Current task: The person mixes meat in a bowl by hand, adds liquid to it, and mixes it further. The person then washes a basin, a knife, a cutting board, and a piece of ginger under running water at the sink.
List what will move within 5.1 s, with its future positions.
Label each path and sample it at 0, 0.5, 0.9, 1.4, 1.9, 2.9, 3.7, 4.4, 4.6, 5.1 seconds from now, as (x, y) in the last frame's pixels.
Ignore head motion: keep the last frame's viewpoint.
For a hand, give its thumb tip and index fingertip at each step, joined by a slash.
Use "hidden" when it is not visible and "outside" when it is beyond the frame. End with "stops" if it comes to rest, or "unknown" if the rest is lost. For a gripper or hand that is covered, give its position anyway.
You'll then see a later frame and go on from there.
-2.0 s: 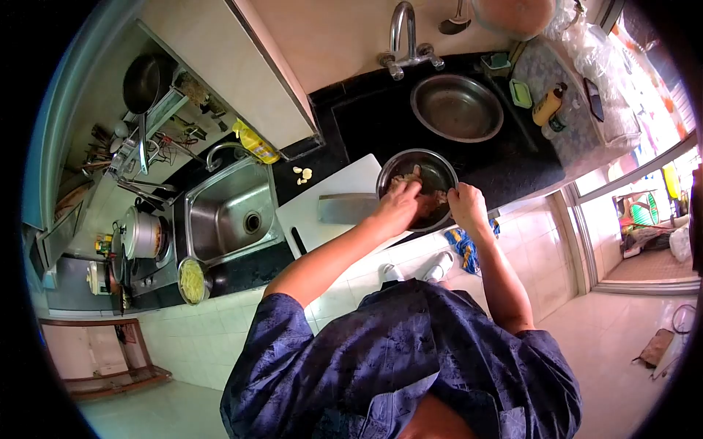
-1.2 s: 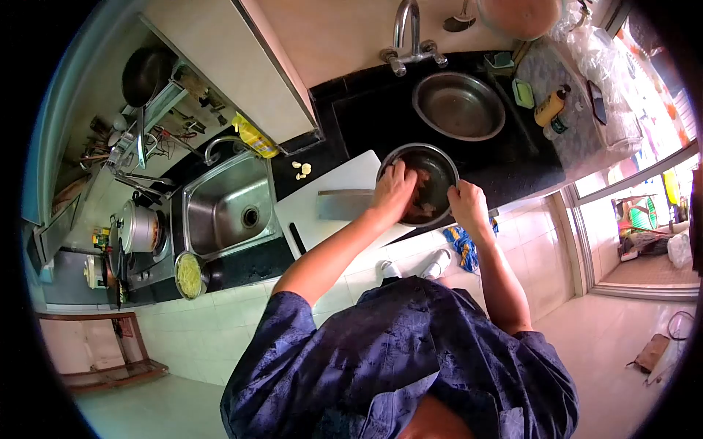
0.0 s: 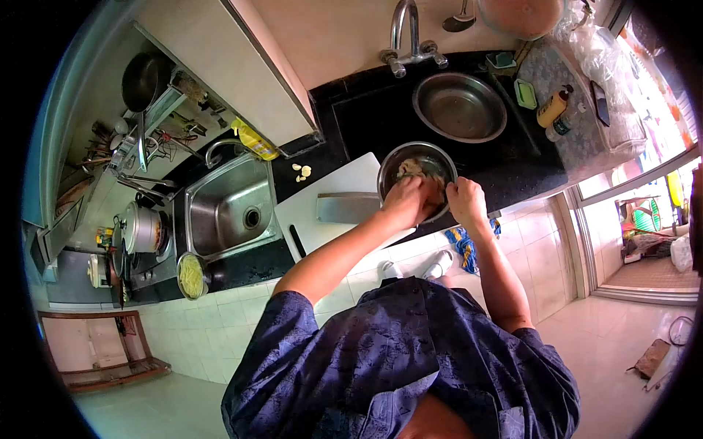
steel mixing bowl: (417, 183) (419, 186) (416, 182) (417, 181) (415, 181) (405, 179) (406, 183) (398, 191) (401, 189) (397, 181)
raw meat slices: (417, 181) (423, 195) (421, 192) (422, 184) (409, 186) (413, 193) (412, 197) (409, 209) (409, 207) (406, 190)
left hand: (429, 204)/(429, 188) (413, 189)/(422, 187) (408, 186)/(418, 179) (415, 195)/(427, 184) (402, 177)/(399, 168) (387, 197)/(393, 186) (387, 202)/(389, 186) (408, 199)/(414, 193) (405, 196)/(412, 170) (396, 192)/(407, 165)
right hand: (450, 183)/(455, 193) (455, 184)/(459, 193) (452, 182)/(457, 190) (452, 181)/(458, 191) (450, 181)/(455, 191) (444, 178)/(451, 188) (445, 183)/(450, 192) (438, 184)/(445, 194) (441, 184)/(449, 194) (435, 179)/(442, 187)

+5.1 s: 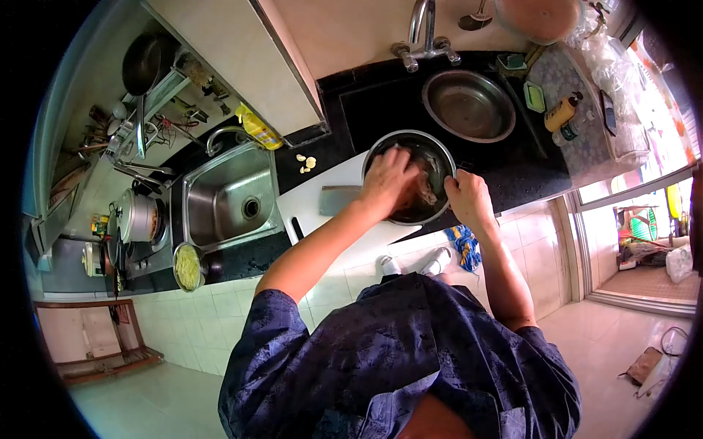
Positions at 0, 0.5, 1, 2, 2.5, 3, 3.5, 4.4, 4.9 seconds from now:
steel mixing bowl: (410, 178) (406, 183) (405, 175) (398, 180) (370, 187) (338, 238) (264, 328) (184, 365) (154, 362)
raw meat slices: (418, 188) (414, 198) hidden hidden (365, 194) (341, 242) (273, 330) (192, 366) (160, 359)
left hand: (408, 189)/(420, 162) (407, 182)/(408, 173) (410, 178)/(414, 180) (421, 213)/(422, 189) (391, 236)/(377, 211) (368, 282)/(356, 269) (289, 355)/(282, 351) (174, 380)/(176, 377) (154, 365)/(152, 362)
right hand: (449, 178)/(455, 186) (448, 179)/(454, 189) (450, 172)/(456, 183) (446, 175)/(452, 186) (416, 174)/(427, 182) (373, 208)/(388, 211) (269, 305)/(285, 300) (172, 352)/(179, 348) (142, 350)/(146, 346)

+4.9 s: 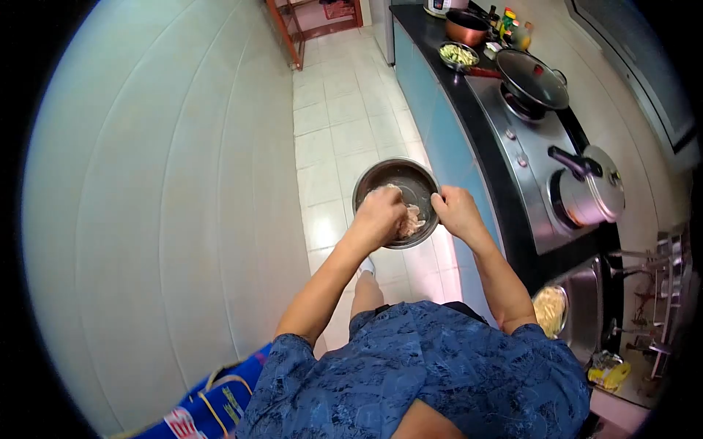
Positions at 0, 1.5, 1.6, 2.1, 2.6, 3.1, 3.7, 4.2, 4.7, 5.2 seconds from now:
steel mixing bowl: (397, 203) (422, 32) stops
raw meat slices: (404, 216) (416, 34) stops
small steel oil pot with spout: hidden (514, 49) (514, 49) (514, 49) (518, 49) (516, 44) (514, 63) (521, 63) (527, 60) (446, 21)
small red spout cap: hidden (532, 60) (532, 60) (532, 60) (532, 60) (532, 60) (530, 59) (526, 48) (537, 51) (462, 18)
left hand: (400, 217)/(404, 209) (401, 14)/(402, 17) (404, 14)/(405, 17) (400, 12)/(399, 15) (402, 9)/(400, 12) (405, 10)/(403, 14) (398, 12)/(396, 15) (404, 12)/(403, 16) (401, 9)/(400, 13) (404, 4)/(404, 7)
right hand: (436, 193)/(442, 203) (434, 32)/(433, 39) (436, 30)/(434, 36) (490, 32)/(490, 38) (509, 46)/(512, 54) (515, 42)/(520, 45) (528, 55)/(531, 62) (512, 52)/(513, 62) (516, 50)/(513, 57) (436, 12)/(430, 17)

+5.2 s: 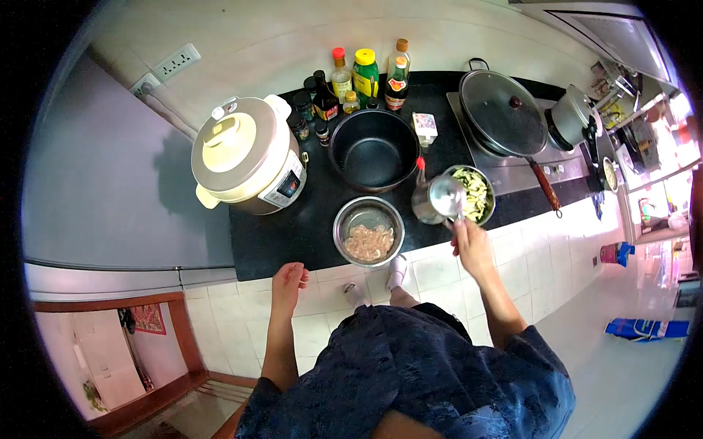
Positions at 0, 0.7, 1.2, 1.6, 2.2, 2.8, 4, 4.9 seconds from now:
small steel oil pot with spout: (439, 200) (434, 226) (433, 227) (433, 227) (433, 227) (433, 227) (415, 257) (409, 248)
small red spout cap: (421, 164) (427, 196) (425, 195) (422, 188) (422, 162) hidden hidden hidden
left hand: (299, 266)/(304, 267) (302, 274)/(305, 275) (314, 273)/(317, 273) (311, 276)/(315, 276) (307, 280)/(311, 282) (328, 266)/(331, 267) (352, 260)/(351, 260) (345, 261)/(345, 260)
right hand: (459, 221)/(456, 234) (444, 246)/(440, 255) (428, 197)/(436, 188) (422, 191)/(425, 191) (422, 162)/(428, 162) (460, 214)/(461, 217) (436, 265)/(448, 267) (431, 253)/(443, 253)

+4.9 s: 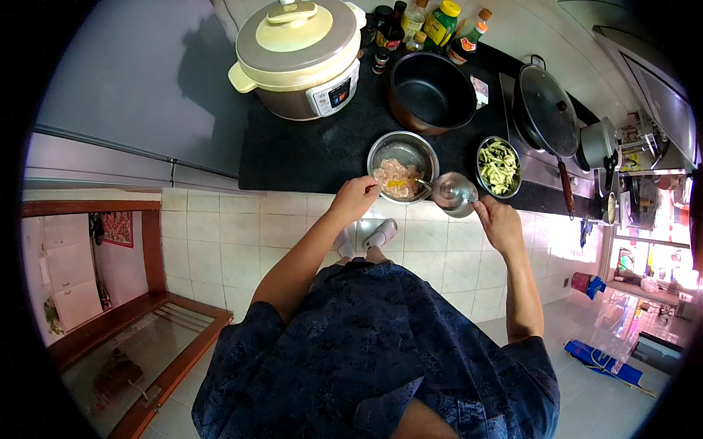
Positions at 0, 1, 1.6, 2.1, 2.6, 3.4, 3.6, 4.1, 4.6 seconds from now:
small steel oil pot with spout: (454, 193) (466, 171) stops
left hand: (378, 189)/(376, 189) (391, 180)/(393, 176) (404, 180)/(414, 172) (395, 183)/(394, 177) (402, 188)/(406, 186) (381, 192)/(390, 185) (391, 190)/(402, 187) (399, 180)/(393, 181) (401, 191)/(409, 187)
right hand: (477, 203)/(483, 208) (477, 193)/(469, 198) (426, 193)/(422, 203) (426, 193)/(424, 203) (425, 193)/(422, 203) (425, 189)/(420, 198) stops

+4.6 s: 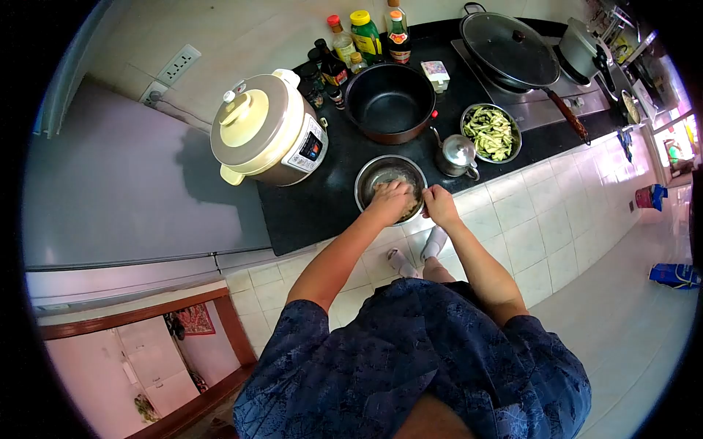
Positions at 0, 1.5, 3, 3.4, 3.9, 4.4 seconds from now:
left hand: (403, 204)/(409, 196) (410, 197)/(412, 185) (409, 200)/(406, 189) (407, 194)/(406, 188) (387, 199)/(384, 201) (386, 198)/(389, 194)

